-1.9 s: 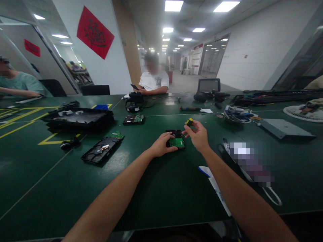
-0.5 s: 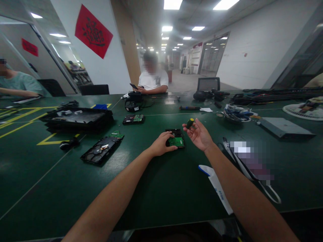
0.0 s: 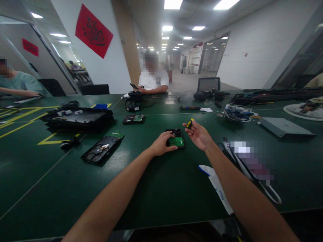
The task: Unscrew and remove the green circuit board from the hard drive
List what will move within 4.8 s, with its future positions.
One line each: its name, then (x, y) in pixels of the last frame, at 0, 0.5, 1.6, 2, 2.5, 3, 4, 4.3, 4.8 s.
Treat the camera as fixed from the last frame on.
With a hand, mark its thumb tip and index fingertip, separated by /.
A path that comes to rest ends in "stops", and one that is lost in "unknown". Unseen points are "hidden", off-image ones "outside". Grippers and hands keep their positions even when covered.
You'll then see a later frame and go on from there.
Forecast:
right hand: (192, 121)/(190, 122) (193, 121)/(190, 122) (193, 121)/(191, 122) (191, 122)/(189, 121) (192, 121)/(189, 120) (186, 127)/(193, 116) stops

